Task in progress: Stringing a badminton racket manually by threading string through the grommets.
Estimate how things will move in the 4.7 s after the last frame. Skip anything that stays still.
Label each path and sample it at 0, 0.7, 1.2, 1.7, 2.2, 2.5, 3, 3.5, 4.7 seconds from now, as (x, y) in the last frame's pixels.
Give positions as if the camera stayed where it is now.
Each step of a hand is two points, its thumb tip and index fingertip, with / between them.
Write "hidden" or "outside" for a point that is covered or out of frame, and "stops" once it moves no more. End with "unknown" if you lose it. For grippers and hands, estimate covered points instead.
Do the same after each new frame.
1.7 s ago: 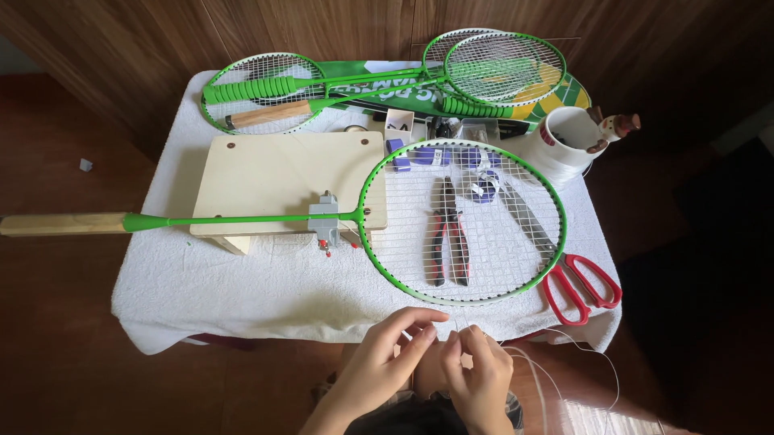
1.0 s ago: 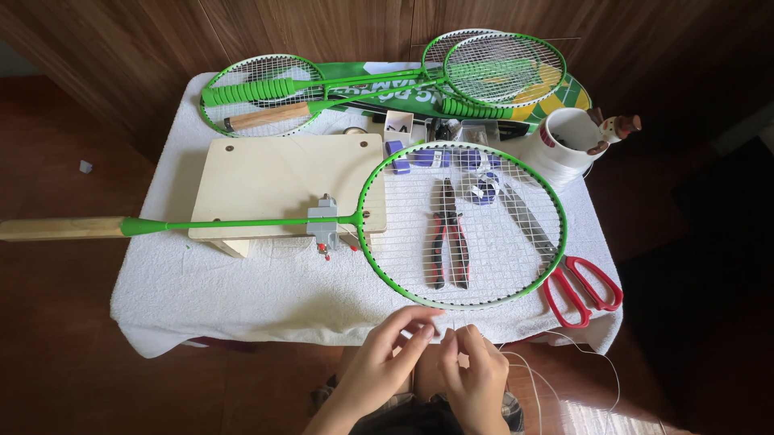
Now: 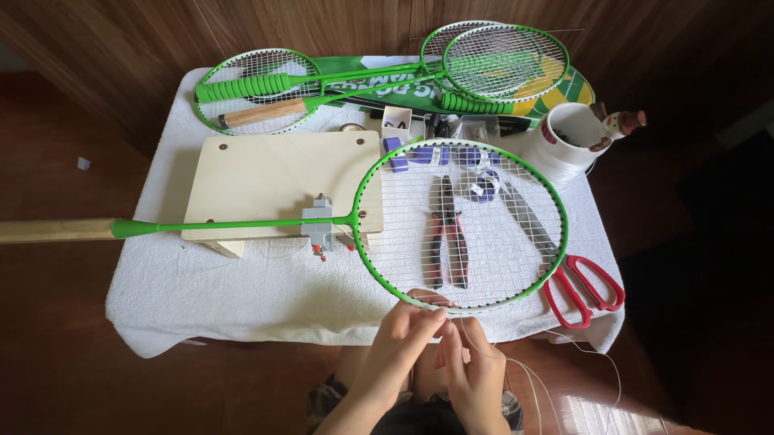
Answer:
thin white racket string: (456, 329) (458, 328) (460, 326) (459, 321) (457, 317) (456, 317) (456, 316) (453, 314) (453, 306)
left hand: (436, 314)/(442, 314) (451, 302)/(451, 301) (443, 298)/(447, 296) (445, 301)/(451, 296) (444, 305)/(456, 296) (437, 302)/(450, 288) (432, 303)/(451, 290) (431, 298)/(443, 289) (433, 299)/(445, 284)
right hand: (446, 330)/(445, 335) (449, 332)/(447, 328) (458, 331)/(455, 326) (453, 326)/(453, 323) (454, 322)/(460, 321) (452, 321)/(454, 323) (452, 319)/(445, 328) (583, 362)/(586, 336) (456, 286)/(449, 267)

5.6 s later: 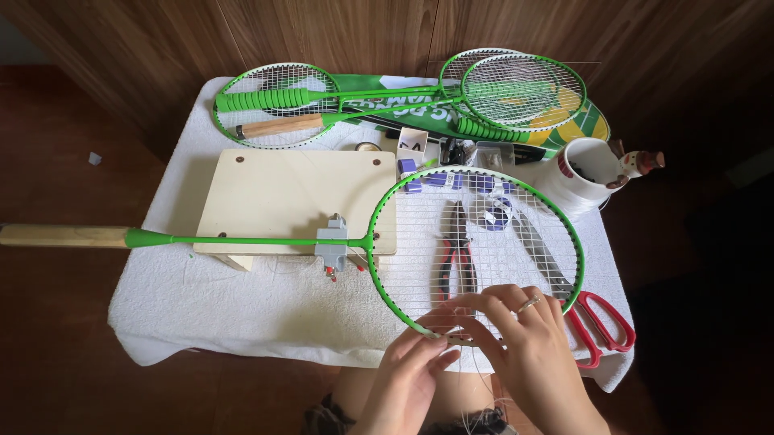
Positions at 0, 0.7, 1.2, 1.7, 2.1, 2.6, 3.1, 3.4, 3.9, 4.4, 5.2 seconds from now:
thin white racket string: (463, 341) (463, 333) (461, 334) (460, 332) (459, 330) (458, 320) (459, 325) (460, 323) (454, 312) (451, 307) (454, 302)
left hand: (436, 336)/(451, 306) (435, 325)/(456, 304) (433, 325)/(451, 297) (428, 332)/(443, 293) (422, 320)/(446, 294) (421, 311)/(446, 291) (420, 309)/(445, 293) (419, 308)/(445, 293) (411, 304)/(440, 274) (411, 296)/(441, 279) (415, 288)/(439, 277)
right hand: (467, 325)/(466, 299) (469, 307)/(454, 293) (461, 315)/(454, 294) (460, 326)/(449, 297) (457, 302)/(445, 274) (459, 287)/(463, 264) (458, 305)/(440, 281) (453, 306)/(439, 283) (465, 324)/(445, 274) (462, 293)/(452, 269) (456, 266)/(456, 253)

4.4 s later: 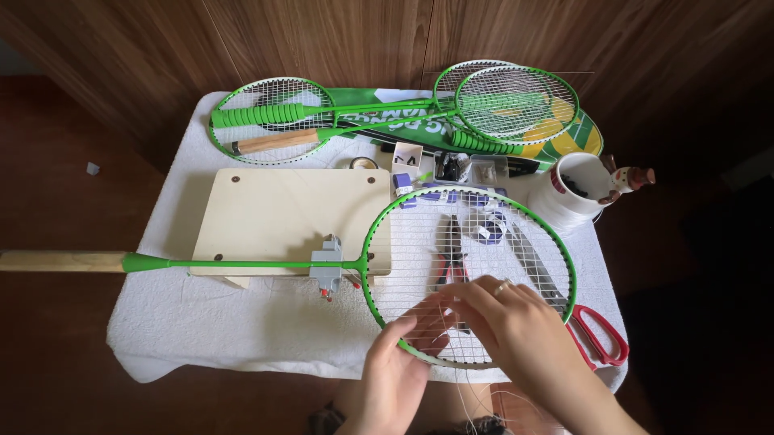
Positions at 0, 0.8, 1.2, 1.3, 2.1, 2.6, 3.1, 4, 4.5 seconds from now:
thin white racket string: (445, 329) (448, 324) (444, 328) (444, 328) (445, 327) (441, 316) (442, 305) (441, 313) (434, 301)
left hand: (406, 318)/(436, 298) (410, 310)/(434, 297) (407, 312)/(427, 293) (408, 312)/(426, 293) (407, 315)/(424, 288) (408, 299)/(428, 283) (411, 299)/(432, 283) (400, 302)/(422, 267) (395, 296)/(431, 271)
right hand: (456, 315)/(446, 291) (450, 288)/(450, 274) (433, 306)/(435, 289) (434, 306)/(432, 290) (446, 316)/(429, 285) (436, 289)/(430, 269) (449, 272)/(448, 266) (446, 294)/(432, 270) (446, 280)/(436, 260)

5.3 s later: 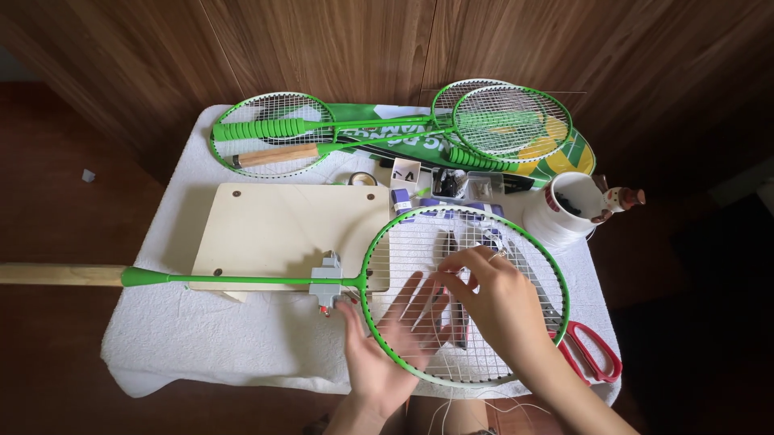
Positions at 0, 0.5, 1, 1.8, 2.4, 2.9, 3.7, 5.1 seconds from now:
left hand: (333, 302)/(424, 278) (366, 287)/(429, 274) (367, 288)/(426, 270) (367, 279)/(429, 268) (368, 274)/(431, 271) (373, 278)/(430, 269) (378, 275)/(432, 263) (375, 271)/(425, 258)
right hand: (441, 280)/(452, 269) (437, 291)/(440, 276) (442, 300)/(428, 278) (444, 274)/(438, 251) (438, 273)/(436, 263) (510, 251)/(498, 217) (613, 331)/(612, 315) (470, 282)/(428, 243)

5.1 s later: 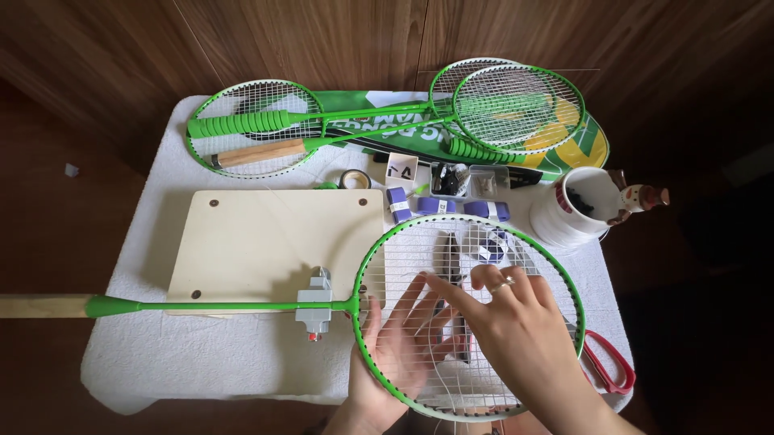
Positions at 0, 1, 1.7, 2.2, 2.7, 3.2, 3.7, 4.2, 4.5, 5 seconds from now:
thin white racket string: (431, 332) (432, 335) (433, 330) (429, 325) (429, 321) (431, 313) stops
left hand: (370, 298)/(427, 279) (365, 293)/(432, 279) (366, 289)/(429, 271) (364, 291)/(418, 266) (366, 278)/(429, 257) (368, 278)/(425, 253) (366, 278)/(423, 253) (364, 280)/(413, 251) (363, 281)/(407, 252) (365, 279)/(413, 249)
right hand: (477, 310)/(429, 266) (441, 294)/(423, 275) (435, 283)/(432, 268) (465, 298)/(428, 265) (434, 270)/(422, 255) (443, 239)/(448, 221) (441, 248)/(451, 233) (444, 275)/(421, 250) (460, 279)/(425, 249) (452, 264)/(430, 256)

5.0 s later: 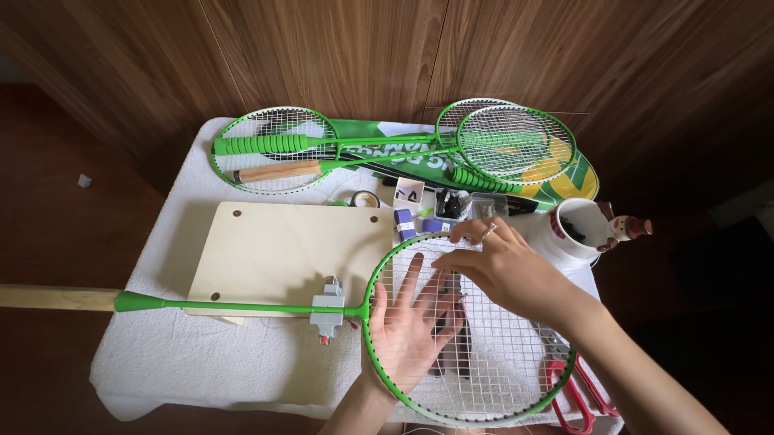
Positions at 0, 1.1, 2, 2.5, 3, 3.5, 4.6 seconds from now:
thin white racket string: (435, 317) (438, 297) (438, 299) (438, 303) (436, 305) (436, 304) (440, 292)
left hand: (376, 282)/(421, 258) (388, 265)/(443, 254) (390, 261)/(444, 246) (390, 263)/(444, 250) (388, 265)/(441, 252) (389, 263)/(442, 245) (400, 254)/(449, 242)
right hand: (456, 270)/(437, 263) (476, 254)/(462, 236) (447, 247)/(453, 232) (446, 257)/(443, 244) (450, 262)/(436, 241) (476, 275)/(457, 244) (449, 236)/(437, 228)

